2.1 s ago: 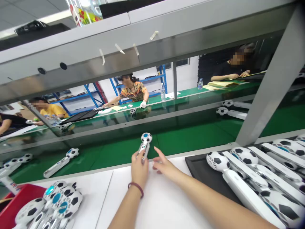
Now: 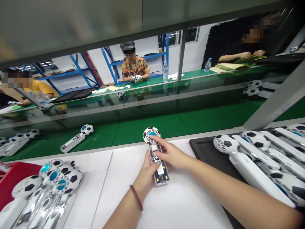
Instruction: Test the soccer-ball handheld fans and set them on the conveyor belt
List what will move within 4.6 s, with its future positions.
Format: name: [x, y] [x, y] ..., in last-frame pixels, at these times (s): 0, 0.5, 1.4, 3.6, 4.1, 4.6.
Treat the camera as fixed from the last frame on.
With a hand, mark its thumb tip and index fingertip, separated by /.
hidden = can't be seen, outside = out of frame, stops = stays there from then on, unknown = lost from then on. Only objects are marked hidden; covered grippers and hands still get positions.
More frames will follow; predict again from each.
soccer-ball handheld fan: [156, 158] [157, 157] [157, 157] [190, 122] stops
left hand: [162, 161]/[156, 147] [163, 164]/[158, 150] [163, 163]/[158, 148] [158, 157]/[160, 154] [158, 158]/[159, 153] [156, 154]/[159, 151]
right hand: [154, 153]/[150, 137] [154, 153]/[150, 137] [155, 147]/[159, 129] unknown

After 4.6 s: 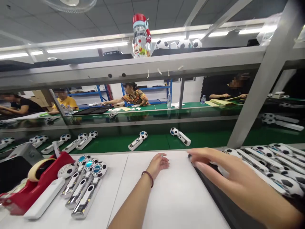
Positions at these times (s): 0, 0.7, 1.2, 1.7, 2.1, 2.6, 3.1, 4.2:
soccer-ball handheld fan: [138, 141] [151, 139] [167, 151] [169, 151] [169, 151] [168, 151] [170, 154] [172, 157]
left hand: [163, 155]/[165, 155] [150, 143]/[149, 145] [173, 163]/[166, 159] [172, 162]/[169, 158] [172, 163]/[169, 159] [172, 163]/[169, 160] [176, 171]/[172, 162] [177, 174]/[174, 161]
right hand: [190, 160]/[183, 152] [172, 154]/[169, 152] [169, 150]/[167, 139] [170, 151]/[164, 144] [169, 152]/[164, 144] [169, 151]/[169, 141] [167, 154]/[163, 157] [168, 155]/[165, 158]

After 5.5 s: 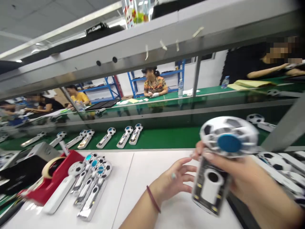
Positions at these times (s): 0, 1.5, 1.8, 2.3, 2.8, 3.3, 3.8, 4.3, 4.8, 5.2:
soccer-ball handheld fan: [219, 165] outside outside outside outside outside outside hidden hidden hidden
soccer-ball handheld fan: [125, 137] [125, 137] [125, 137] [142, 132] [147, 130] [143, 148] [174, 140] [168, 143] [171, 144] [173, 144]
soccer-ball handheld fan: [136, 134] [136, 134] [136, 134] [136, 134] [136, 134] [164, 128] [202, 129] [186, 147] [190, 143] [191, 142]
left hand: [180, 174]/[192, 158] [146, 142]/[150, 139] [145, 144]/[148, 142] [145, 137]/[143, 135] [148, 133]/[150, 136] [144, 140]/[148, 142] [166, 145]/[159, 135] [167, 155]/[166, 152] [170, 159]/[168, 153] [170, 159]/[168, 153]

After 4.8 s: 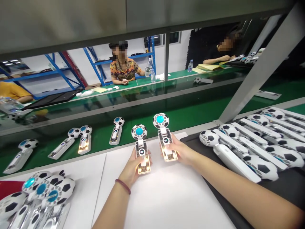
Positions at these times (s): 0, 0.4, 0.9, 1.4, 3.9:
soccer-ball handheld fan: [142, 149] [142, 149] [141, 149] [141, 149] [112, 125]
soccer-ball handheld fan: [165, 137] [167, 136] [168, 135] [168, 135] [174, 98]
left hand: [147, 156]/[145, 149] [147, 156]/[145, 148] [145, 155]/[144, 148] [146, 156]/[143, 147] [118, 127]/[117, 127]
right hand: [165, 146]/[163, 136] [165, 144]/[165, 134] [165, 143]/[165, 134] [167, 144]/[166, 134] [172, 105]/[177, 100]

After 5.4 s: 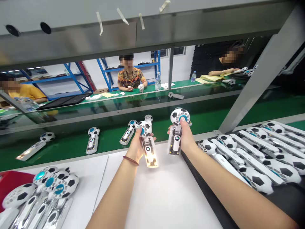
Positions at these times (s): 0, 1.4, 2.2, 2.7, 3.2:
soccer-ball handheld fan: [148, 144] [142, 152] stops
soccer-ball handheld fan: [177, 131] [164, 144] stops
left hand: [142, 127]/[149, 132] [147, 158]/[145, 152] [146, 157]/[143, 151] [147, 160]/[143, 151] [147, 160]/[144, 151]
right hand: [181, 117]/[174, 121] [162, 152]/[163, 141] [162, 153]/[162, 141] [161, 157]/[161, 141] [161, 157]/[161, 142]

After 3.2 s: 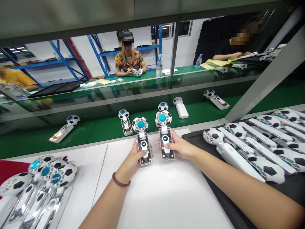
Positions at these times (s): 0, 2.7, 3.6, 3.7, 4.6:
soccer-ball handheld fan: [143, 142] [135, 105] stops
soccer-ball handheld fan: [166, 135] [174, 96] stops
soccer-ball handheld fan: [125, 122] [154, 118] [152, 147] [147, 149] [143, 142]
soccer-ball handheld fan: [163, 109] hidden [174, 130] [170, 134] [164, 136]
left hand: [148, 150]/[144, 140] [155, 113]/[149, 109] [144, 120]/[159, 130] [139, 126]/[152, 133] [147, 146]/[145, 139]

